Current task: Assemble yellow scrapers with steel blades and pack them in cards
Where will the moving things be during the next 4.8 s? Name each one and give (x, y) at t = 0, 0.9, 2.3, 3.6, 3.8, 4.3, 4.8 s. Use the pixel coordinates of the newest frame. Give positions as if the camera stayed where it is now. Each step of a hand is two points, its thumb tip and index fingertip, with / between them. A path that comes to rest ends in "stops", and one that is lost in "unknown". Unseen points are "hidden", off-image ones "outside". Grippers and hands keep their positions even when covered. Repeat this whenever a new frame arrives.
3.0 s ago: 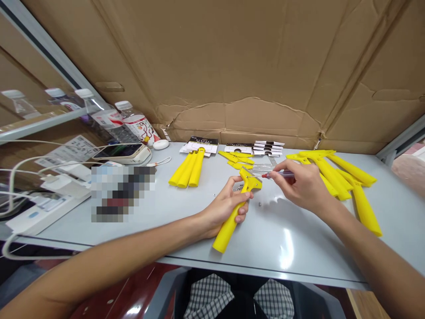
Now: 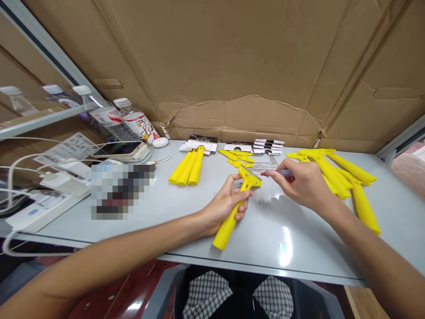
yellow scraper with blade: (236, 208) (237, 209) (229, 196) (250, 187) (261, 174) (260, 176) (257, 187)
small screwdriver: (277, 173) (276, 173) (286, 170) (294, 179) stops
left hand: (255, 191)/(246, 179) (256, 191)/(247, 180) (243, 173)/(243, 178) (247, 174)/(245, 170) (240, 167)/(235, 154) (241, 163)/(237, 144) (248, 173)/(246, 158)
right hand: (268, 173)/(278, 177) (269, 174)/(272, 177) (288, 174)/(288, 176) (246, 194)/(246, 191) (256, 181)/(257, 178) (259, 189)/(255, 177) (260, 198)/(252, 188)

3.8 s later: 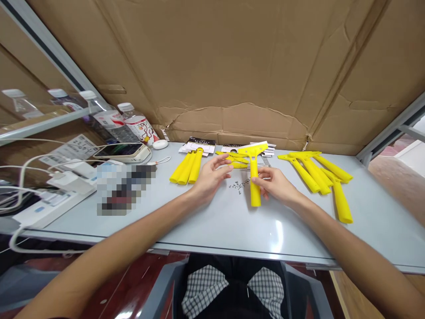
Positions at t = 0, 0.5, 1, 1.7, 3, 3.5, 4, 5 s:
yellow scraper with blade: (254, 173) (253, 175) (251, 185) (251, 185) (255, 176) (256, 173) (259, 170) (266, 164)
black and white packaging card: (231, 148) (231, 148) (231, 148) (231, 148) (231, 148) (243, 146) (250, 142) (243, 169)
left hand: (235, 166)/(231, 156) (237, 163)/(233, 147) (243, 172)/(241, 159) (242, 171)/(241, 160) unknown
right hand: (250, 179)/(251, 177) (253, 186)/(249, 176) (253, 194)/(247, 186) (251, 195)/(246, 185) (250, 178)/(256, 177) (251, 177)/(257, 174) (254, 171)/(259, 171) (262, 161)/(266, 164)

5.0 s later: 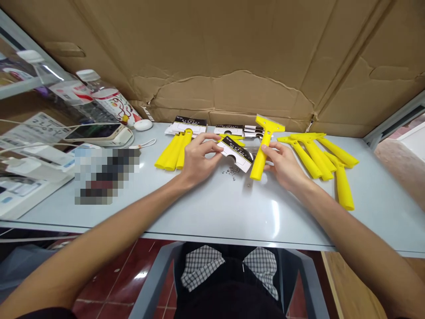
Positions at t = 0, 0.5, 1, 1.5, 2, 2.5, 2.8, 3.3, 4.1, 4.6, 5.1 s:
yellow scraper with blade: (263, 147) (265, 144) (269, 140) (285, 134) (277, 136) (273, 139) (272, 140) (273, 141) (265, 144) (255, 156) (262, 172)
black and white packaging card: (236, 153) (241, 156) (241, 158) (247, 168) (246, 159) (244, 164) (244, 163) (246, 161) (245, 161) (267, 140) (272, 148)
left hand: (220, 153)/(222, 154) (225, 156)/(233, 155) (233, 165)/(232, 136) (234, 175)/(239, 148) (237, 166)/(233, 145) (242, 175)/(237, 146) (241, 173)/(235, 144) (239, 165)/(226, 160) (242, 171)/(231, 145) (238, 190)/(248, 156) (243, 218)/(255, 163)
right hand: (258, 145)/(264, 148) (259, 143)/(264, 145) (265, 139)/(268, 140) (277, 130)/(282, 136) (263, 138)/(271, 143) (261, 142)/(270, 143) (258, 145)/(266, 144) (260, 144)/(268, 144) (249, 165)/(257, 146) (268, 140)/(282, 127) (275, 137)/(282, 134)

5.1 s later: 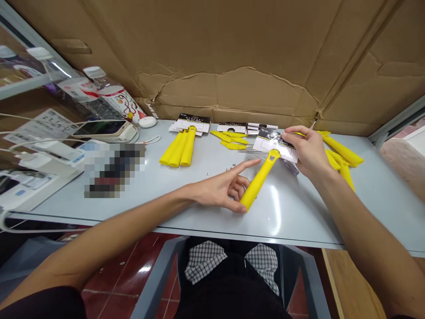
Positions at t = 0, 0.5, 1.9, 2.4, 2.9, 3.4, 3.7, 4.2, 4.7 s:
yellow scraper with blade: (266, 169) (257, 159) (257, 180) (253, 186) (250, 187) (253, 190) (253, 192) (253, 192) (256, 188)
black and white packaging card: (276, 145) (268, 133) (259, 152) (258, 161) (259, 164) (259, 168) stops
left hand: (246, 214)/(259, 161) (250, 200)/(254, 153) (238, 164)/(241, 165) (248, 174)/(248, 168) (247, 169)/(245, 170) (244, 178)/(243, 176) (243, 204)/(245, 187) (241, 201)/(245, 182) (265, 197)/(256, 175)
right hand: (280, 134)/(286, 132) (275, 131)/(281, 131) (262, 155)/(271, 149) (263, 165)/(268, 163) (235, 215)/(238, 201) (262, 201)/(262, 184) (267, 208)/(274, 186) (266, 204)/(276, 180) (265, 202)/(274, 181)

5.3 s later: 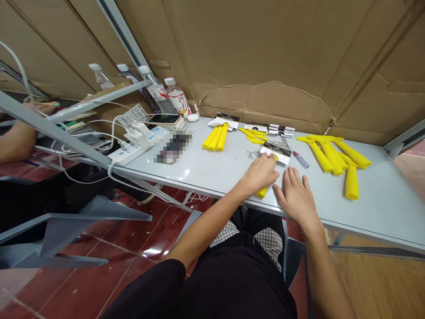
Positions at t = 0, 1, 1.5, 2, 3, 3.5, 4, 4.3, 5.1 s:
yellow scraper with blade: (269, 173) (215, 131) stops
black and white packaging card: (276, 153) (220, 118) stops
yellow scraper body: (318, 153) (318, 153) (318, 153) (318, 153) (313, 151) (269, 153) (259, 152) (259, 154) (259, 156)
left hand: (272, 171)/(274, 159) (221, 129)/(217, 125) unknown

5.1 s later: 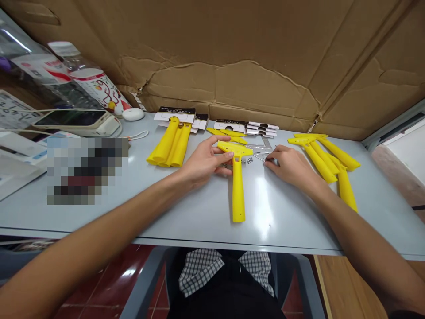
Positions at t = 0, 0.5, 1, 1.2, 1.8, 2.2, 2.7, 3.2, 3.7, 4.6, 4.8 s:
yellow scraper body: (238, 178) (242, 187) (242, 187) (242, 188) (243, 190) (244, 192) (244, 195) (244, 196) (244, 197) (246, 202) (245, 204)
steel blade: hidden (260, 152) (262, 149) (261, 146) (257, 148) (251, 153) (249, 155) (253, 151) (249, 158) (245, 159) (244, 160)
left hand: (235, 154)/(232, 140) (240, 160)/(237, 145) (240, 159)/(236, 143) (241, 160)/(237, 144) (241, 162)/(239, 147) (243, 163)/(240, 143) (246, 165)/(239, 143) (246, 166)/(238, 145) (248, 167)/(240, 145) (243, 159)/(242, 151) (241, 159)/(240, 150)
right hand: (267, 162)/(267, 162) (274, 160)/(275, 168) (281, 152)/(279, 156) (278, 149)/(278, 155) (272, 151)/(273, 158) (268, 155)/(268, 162) (266, 156)/(266, 163) (264, 154)/(269, 160) (262, 165)/(262, 164) (259, 168)/(257, 163) (258, 167)/(256, 163)

